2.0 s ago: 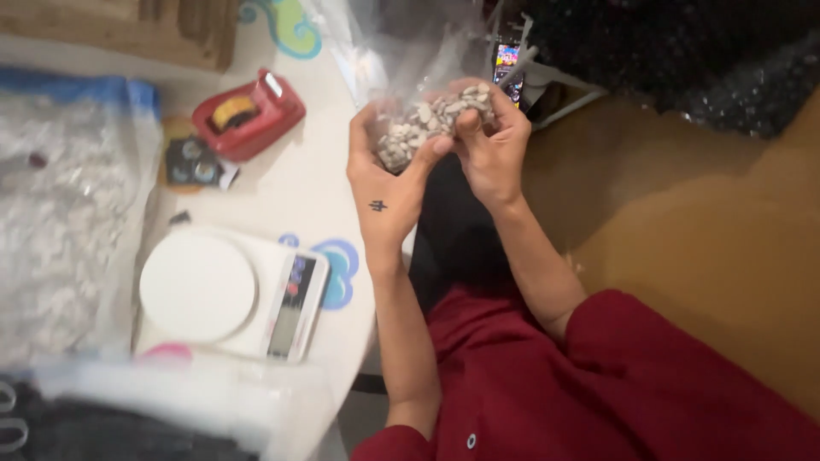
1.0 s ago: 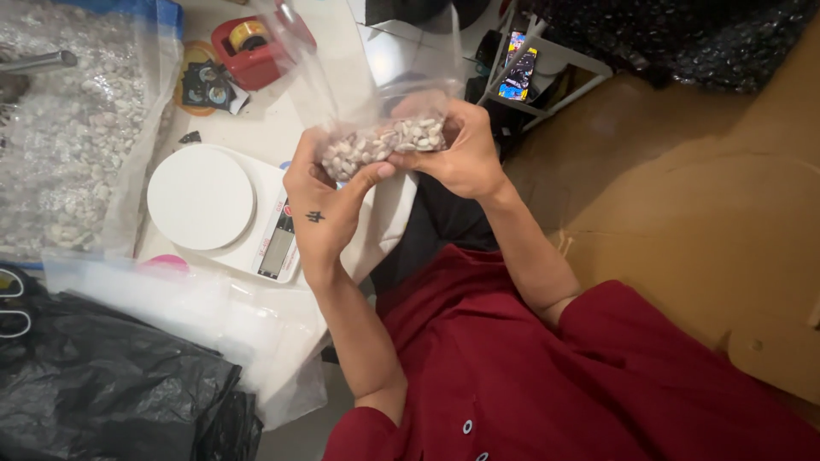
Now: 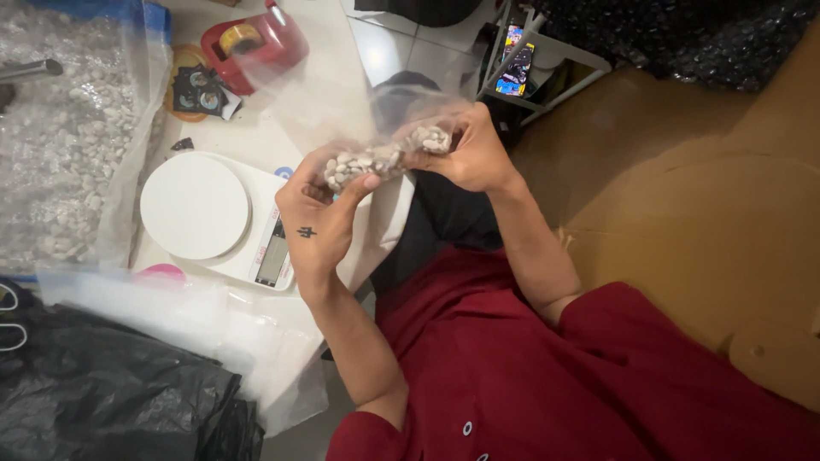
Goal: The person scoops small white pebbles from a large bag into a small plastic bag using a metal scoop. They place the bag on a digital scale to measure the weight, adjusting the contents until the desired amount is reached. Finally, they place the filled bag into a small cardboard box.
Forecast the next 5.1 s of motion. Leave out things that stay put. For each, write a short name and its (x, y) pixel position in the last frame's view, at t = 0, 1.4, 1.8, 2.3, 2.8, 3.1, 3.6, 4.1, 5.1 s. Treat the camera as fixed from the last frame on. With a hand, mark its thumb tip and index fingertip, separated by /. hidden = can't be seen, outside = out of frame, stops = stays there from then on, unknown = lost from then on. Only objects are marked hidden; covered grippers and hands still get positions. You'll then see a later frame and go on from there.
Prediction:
small clear plastic bag of pebbles: (382, 147) (138, 237) (119, 254) (141, 245) (158, 231) (100, 253) (104, 270) (125, 257) (105, 220)
left hand: (382, 174)/(352, 148) (177, 265)/(135, 256) (145, 271)/(125, 284) (171, 245)/(158, 250) (131, 237)/(147, 242) (58, 288)/(80, 271) (59, 308)/(83, 293) (85, 291)/(107, 279) (43, 290)/(77, 264)
right hand: (395, 168)/(402, 149) (170, 240)/(88, 206) (138, 237)/(125, 225) (183, 241)/(140, 224) (150, 193)/(148, 200) (262, 197)/(204, 135) (284, 211)/(232, 143) (284, 206)/(234, 148) (99, 151)/(120, 155)

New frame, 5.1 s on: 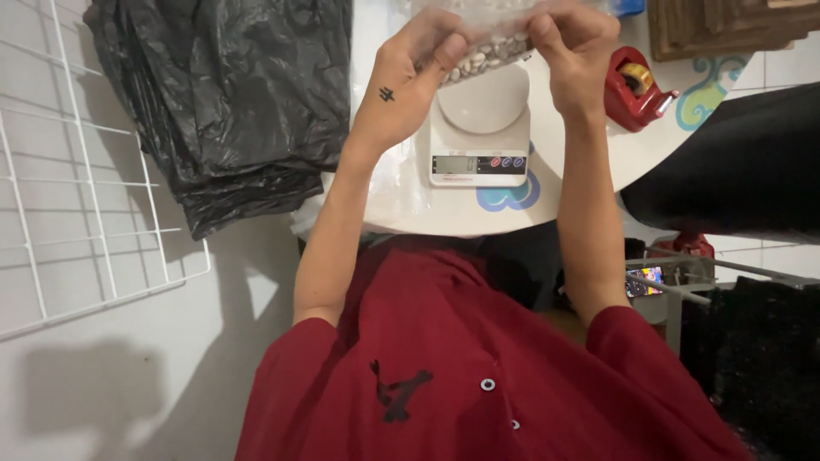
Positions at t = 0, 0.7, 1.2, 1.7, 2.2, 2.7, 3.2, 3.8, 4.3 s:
small clear plastic bag of pebbles: (489, 45) (520, 31) (526, 26) (524, 27) (504, 42) (473, 63) (487, 50) (495, 52) (500, 48)
stack of empty clear plastic bags: (391, 173) (384, 104) (387, 110) (384, 105) (380, 86) (371, 83) (371, 85) (373, 99) (372, 80)
left hand: (460, 39)/(467, 47) (392, 185)/(410, 85) (390, 183)/(375, 113) (381, 155)/(393, 116) (373, 136)/(401, 114) (369, 121)/(382, 107) (378, 96)/(360, 111) (347, 155)/(401, 133) (423, 145)/(418, 119)
right hand: (537, 18)/(522, 26) outside/(580, 3) outside outside (575, 3)/(563, 12) (535, 12)/(524, 25) (552, 5)/(541, 9) (567, 6)/(556, 14) (569, 3)/(557, 8)

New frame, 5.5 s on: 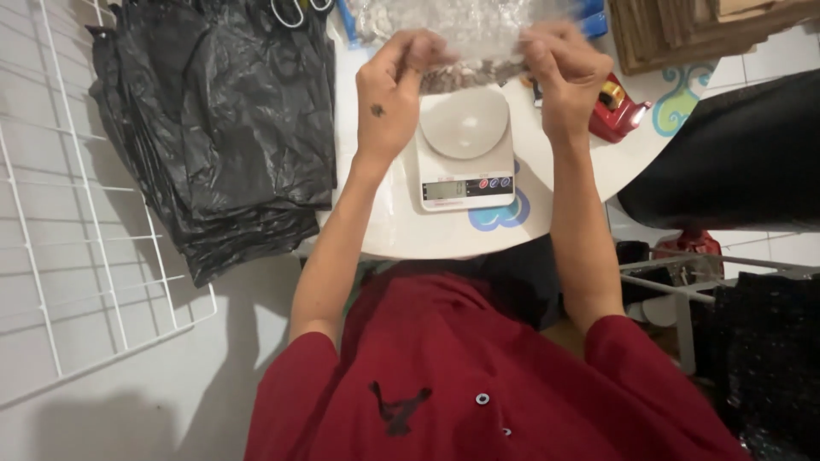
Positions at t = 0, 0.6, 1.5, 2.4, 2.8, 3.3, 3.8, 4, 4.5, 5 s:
small clear plastic bag of pebbles: (474, 67) (470, 82) (472, 100) (466, 101) (466, 101) (475, 87) (473, 83) (471, 87) (474, 86) (472, 101)
left hand: (424, 42)/(444, 47) (411, 42)/(437, 52) (429, 53)/(435, 55) (351, 53)/(375, 33) (372, 46)/(396, 42) (426, 52)/(439, 65) (425, 53)/(439, 70) (428, 57)/(442, 76) (424, 59)/(439, 72) (433, 61)/(428, 91)
right hand: (534, 42)/(521, 41) (516, 57)/(515, 44) (519, 74)/(522, 57) (559, 58)/(534, 52) (551, 62)/(523, 66) (526, 56)/(517, 62) (521, 40)/(512, 33) (526, 36)/(522, 31) (544, 40)/(537, 35) (535, 64)/(530, 63)

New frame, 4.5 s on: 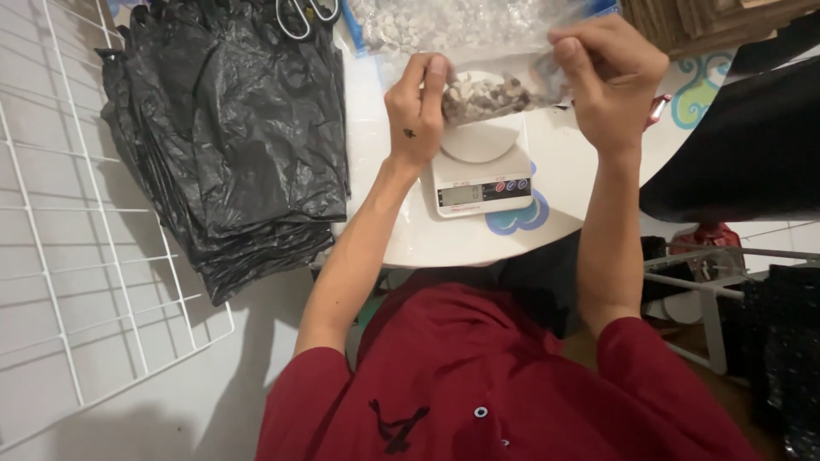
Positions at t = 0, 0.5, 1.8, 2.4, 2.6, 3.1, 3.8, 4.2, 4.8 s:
small clear plastic bag of pebbles: (489, 90) (486, 104) (485, 99) (421, 56) (421, 48) (388, 50) (375, 50) (384, 51) (391, 43)
left hand: (437, 65)/(452, 77) (446, 66)/(440, 97) (408, 57)/(431, 58) (401, 43)/(440, 29) (387, 31)/(451, 46) (334, 38)/(370, 36) (331, 45)/(353, 34) (332, 41)/(371, 39) (336, 35)/(378, 18)
right hand: (562, 39)/(554, 33) (550, 63)/(544, 62) (541, 44)/(550, 20) outside outside outside outside outside outside

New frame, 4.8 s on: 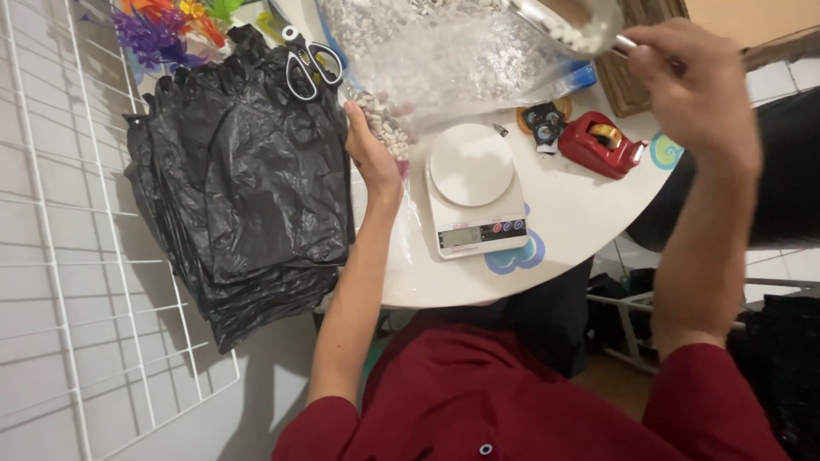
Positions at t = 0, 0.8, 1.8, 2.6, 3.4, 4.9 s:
small clear plastic bag of pebbles: (395, 113) (405, 123) (387, 122) (449, 123) (467, 120) (480, 154)
metal scoop: (570, 22) (494, 99) hidden hidden hidden hidden
left hand: (346, 108)/(382, 92) (363, 108)/(388, 89) (372, 106)/(397, 103) (375, 117)/(468, 117) (460, 133)/(449, 113) (381, 132)/(407, 96)
right hand: (636, 56)/(621, 39) (568, 99)/(552, 91) (578, 27)/outside (505, 92)/(508, 96) (513, 117)/(494, 96) (559, 106)/(528, 92)

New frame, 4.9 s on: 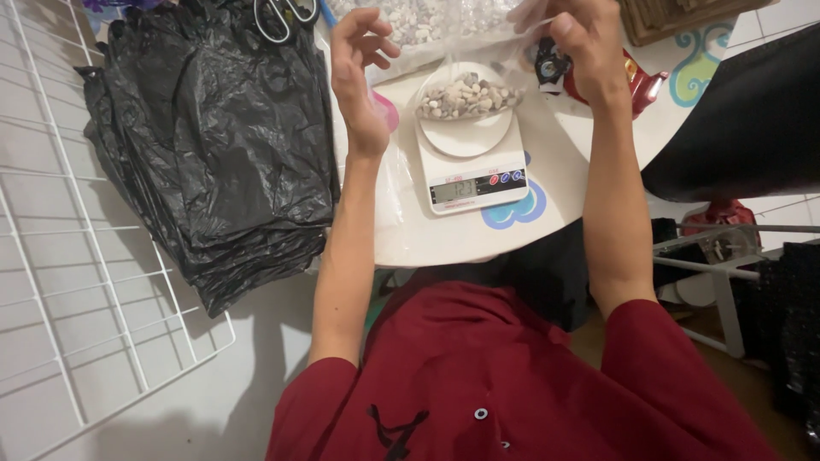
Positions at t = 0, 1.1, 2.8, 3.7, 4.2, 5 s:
small clear plastic bag of pebbles: (468, 90) (468, 90) (379, 70) (395, 86) stops
metal scoop: hidden hidden hidden (454, 64) (437, 66) (452, 62)
left hand: (345, 64)/(376, 20) (342, 69)/(373, 21) (318, 41)/(356, 40) (348, 41)/(386, 43) (352, 38)/(388, 42) (352, 43)/(352, 24)
right hand: (556, 23)/(523, 10) (560, 22)/(519, 22) outside (554, 48)/(547, 39) (539, 51)/(529, 36) (548, 40)/(537, 36)

